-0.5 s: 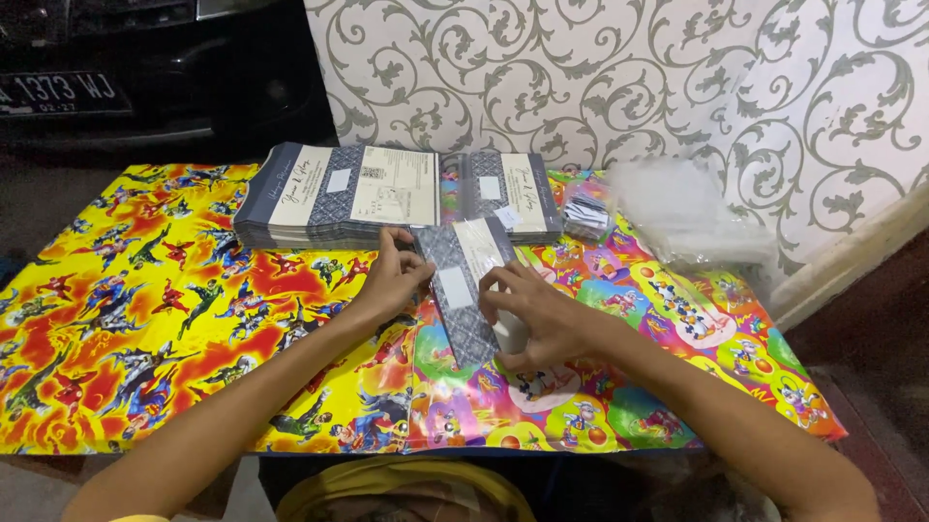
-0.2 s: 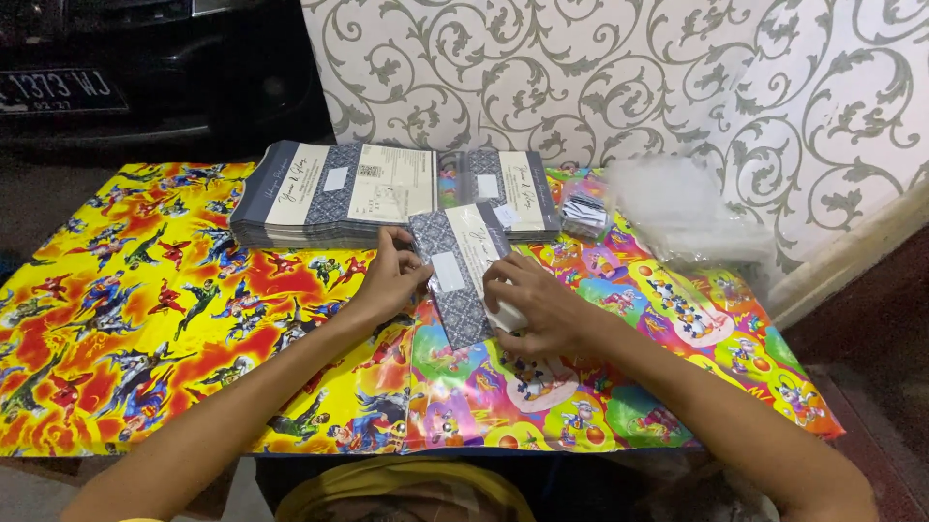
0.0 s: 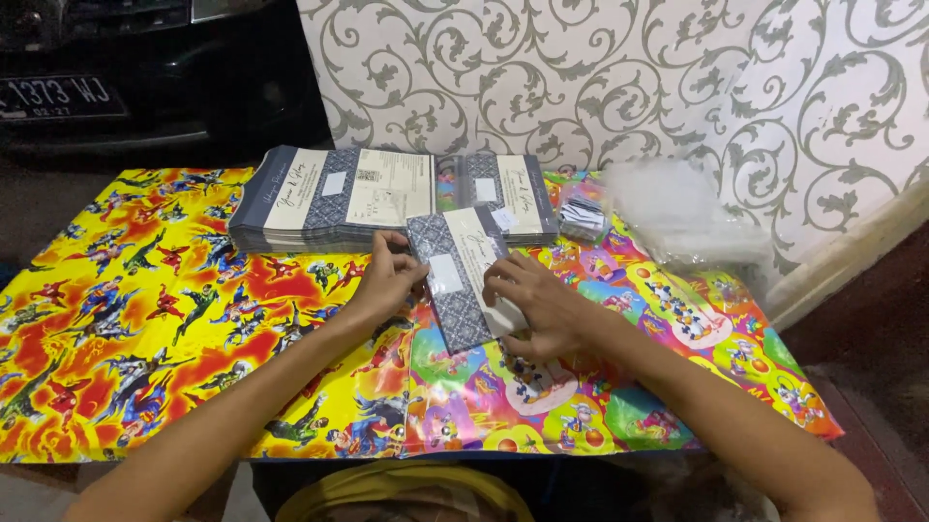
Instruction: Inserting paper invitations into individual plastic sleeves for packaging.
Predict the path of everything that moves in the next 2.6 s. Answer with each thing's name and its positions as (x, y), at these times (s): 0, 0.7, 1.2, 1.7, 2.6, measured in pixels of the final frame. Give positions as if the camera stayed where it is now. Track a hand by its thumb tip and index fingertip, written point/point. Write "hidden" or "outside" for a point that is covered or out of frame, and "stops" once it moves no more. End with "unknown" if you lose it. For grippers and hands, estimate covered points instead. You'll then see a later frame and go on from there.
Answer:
navy and cream folded invitation: (463, 277) (455, 256) (455, 247) (452, 233) (454, 231)
left hand: (426, 270)/(407, 243) (427, 273)/(411, 246) (430, 271)/(408, 246) (453, 301)/(453, 260) (457, 290)/(463, 271)
right hand: (504, 342)/(489, 308) (486, 317)/(487, 315) (478, 316)/(485, 313) (485, 300)/(482, 293) (572, 230)/(569, 205)

